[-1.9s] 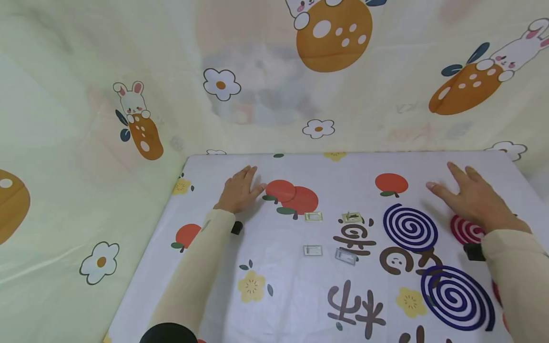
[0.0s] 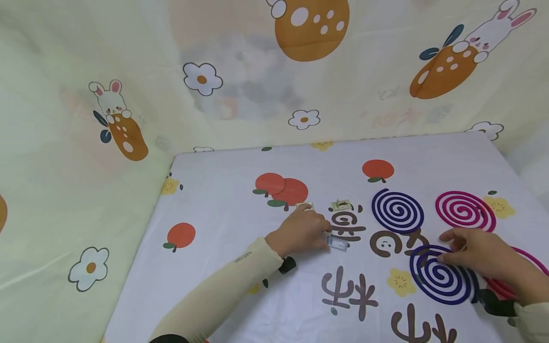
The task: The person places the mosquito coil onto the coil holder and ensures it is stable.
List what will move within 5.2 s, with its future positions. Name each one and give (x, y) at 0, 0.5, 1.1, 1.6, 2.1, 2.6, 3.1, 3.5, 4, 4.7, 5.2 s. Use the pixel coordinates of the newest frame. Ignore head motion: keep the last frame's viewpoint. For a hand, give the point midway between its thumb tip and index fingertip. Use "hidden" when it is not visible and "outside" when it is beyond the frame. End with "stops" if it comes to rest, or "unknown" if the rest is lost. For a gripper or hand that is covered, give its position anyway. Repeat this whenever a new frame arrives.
dark blue mosquito coil: (443, 274) (441, 276) (434, 282) (421, 278) (418, 278) (405, 272) (398, 268) (385, 257) (370, 252) (361, 250) (358, 249)
silver metal coil holder: (338, 243) (339, 244) (344, 250) (348, 254) (352, 255) (351, 255) (351, 255) (351, 255) hidden hidden hidden
left hand: (336, 239) (339, 242) (345, 247) (349, 252) (354, 251) (345, 263) (349, 266) (351, 267) stops
right hand: (442, 248) (444, 256) (438, 259) (419, 253) (414, 256) (406, 251) (399, 248) (389, 239) (376, 235) (367, 233) (365, 232)

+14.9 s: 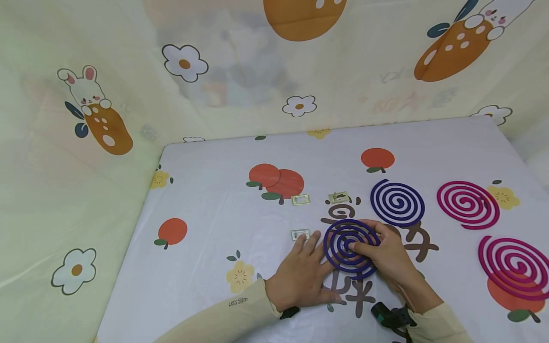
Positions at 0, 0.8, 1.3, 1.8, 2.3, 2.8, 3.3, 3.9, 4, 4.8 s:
dark blue mosquito coil: (352, 247) (352, 247) (353, 247) (351, 246) (351, 247) (351, 246) (355, 247) (369, 247) (372, 246) (396, 248)
left hand: (351, 271) (349, 269) (338, 259) (338, 247) (341, 244) (341, 243) (346, 243) (360, 243) (362, 243) (383, 247)
right hand: (359, 230) (359, 230) (361, 231) (366, 235) (370, 248) (373, 246) (377, 246) (391, 247) (392, 247) (416, 251)

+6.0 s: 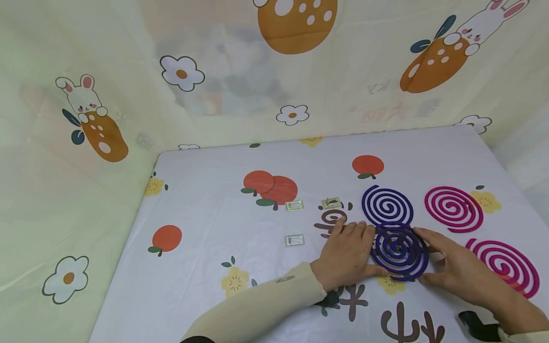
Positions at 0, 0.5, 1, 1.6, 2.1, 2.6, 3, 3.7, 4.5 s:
dark blue mosquito coil: (388, 207) (388, 207) (388, 207) (388, 207) (389, 209) (384, 210) (385, 210) (381, 204) (377, 199)
pale gold metal coil holder: (331, 202) (331, 202) (331, 202) (333, 204) (335, 205) (335, 210) (335, 219) (332, 234) (334, 251)
left hand: (385, 247) (384, 247) (359, 219) (334, 203) (337, 205) (334, 209) (333, 218) (331, 233) (331, 247)
right hand: (419, 252) (421, 251) (418, 227) (413, 197) (407, 204) (403, 204) (402, 204) (397, 197) (392, 187)

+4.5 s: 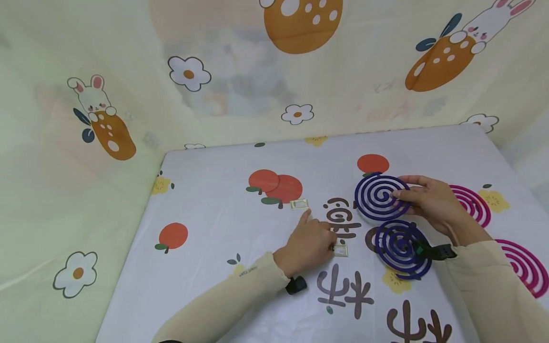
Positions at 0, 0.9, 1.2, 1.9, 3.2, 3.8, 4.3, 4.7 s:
dark blue mosquito coil: (383, 197) (359, 249) (347, 262) (335, 266) stops
left hand: (336, 246) (338, 265) (338, 277) (336, 283) (336, 285) unknown
right hand: (398, 186) (380, 235) (366, 247) (352, 253) (346, 252) stops

